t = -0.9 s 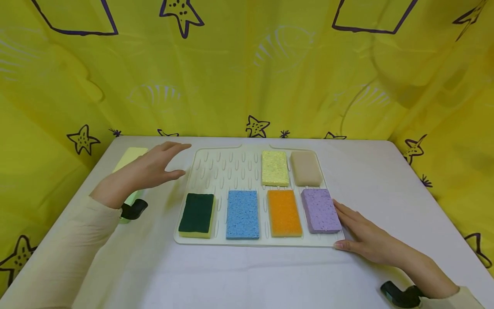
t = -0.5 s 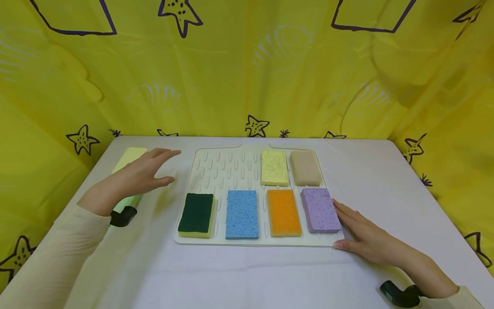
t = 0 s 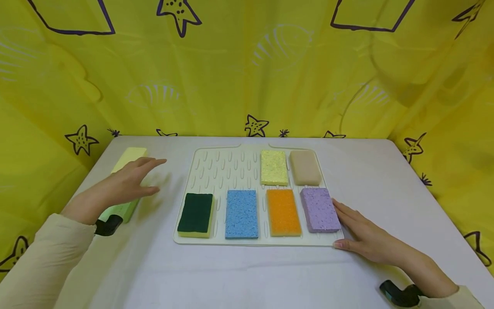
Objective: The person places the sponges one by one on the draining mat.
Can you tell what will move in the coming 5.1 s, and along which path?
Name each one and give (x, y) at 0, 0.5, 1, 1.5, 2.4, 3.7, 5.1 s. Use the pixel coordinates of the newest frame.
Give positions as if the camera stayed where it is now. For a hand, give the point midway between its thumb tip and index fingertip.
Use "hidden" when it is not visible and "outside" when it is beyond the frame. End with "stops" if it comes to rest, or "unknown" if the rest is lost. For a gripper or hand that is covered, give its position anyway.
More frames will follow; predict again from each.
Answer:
light green sponge: (122, 203) (122, 203) (122, 203) (122, 203) (123, 203) (140, 192) (170, 170)
left hand: (164, 177) (152, 186) (142, 199) (140, 204) (138, 205) (155, 195) (182, 174)

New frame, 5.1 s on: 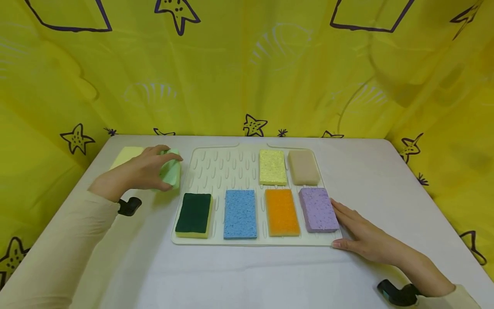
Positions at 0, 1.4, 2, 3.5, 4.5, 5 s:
light green sponge: (168, 170) (214, 165) (228, 168) (239, 170) stops
left hand: (180, 174) (229, 168) (243, 172) (253, 166) (219, 156) (200, 155)

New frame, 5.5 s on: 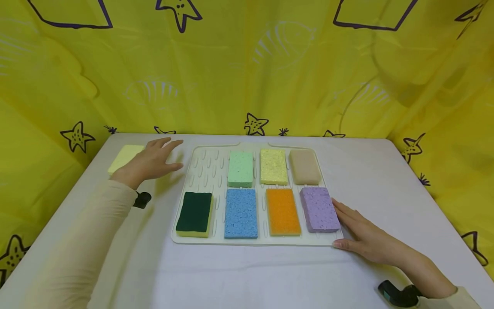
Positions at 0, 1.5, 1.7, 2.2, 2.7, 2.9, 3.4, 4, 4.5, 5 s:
plain pale yellow sponge: (127, 160) (127, 160) (127, 160) (131, 158) (133, 159) (135, 158) (143, 157) (154, 154) (160, 154) (165, 154)
left hand: (185, 154) (149, 155) (147, 156) (145, 158) (147, 157) (150, 156) (156, 157) (167, 159) (170, 161) (175, 162)

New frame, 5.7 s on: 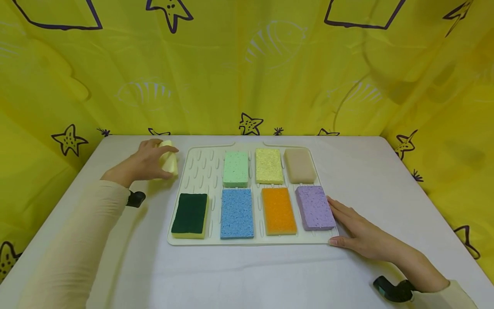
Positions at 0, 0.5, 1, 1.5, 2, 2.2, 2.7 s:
plain pale yellow sponge: (168, 158) (178, 158) (187, 161) (196, 164) (202, 167) (202, 168) hidden
left hand: (177, 163) (188, 164) (198, 166) (208, 170) (216, 173) (217, 171) unknown

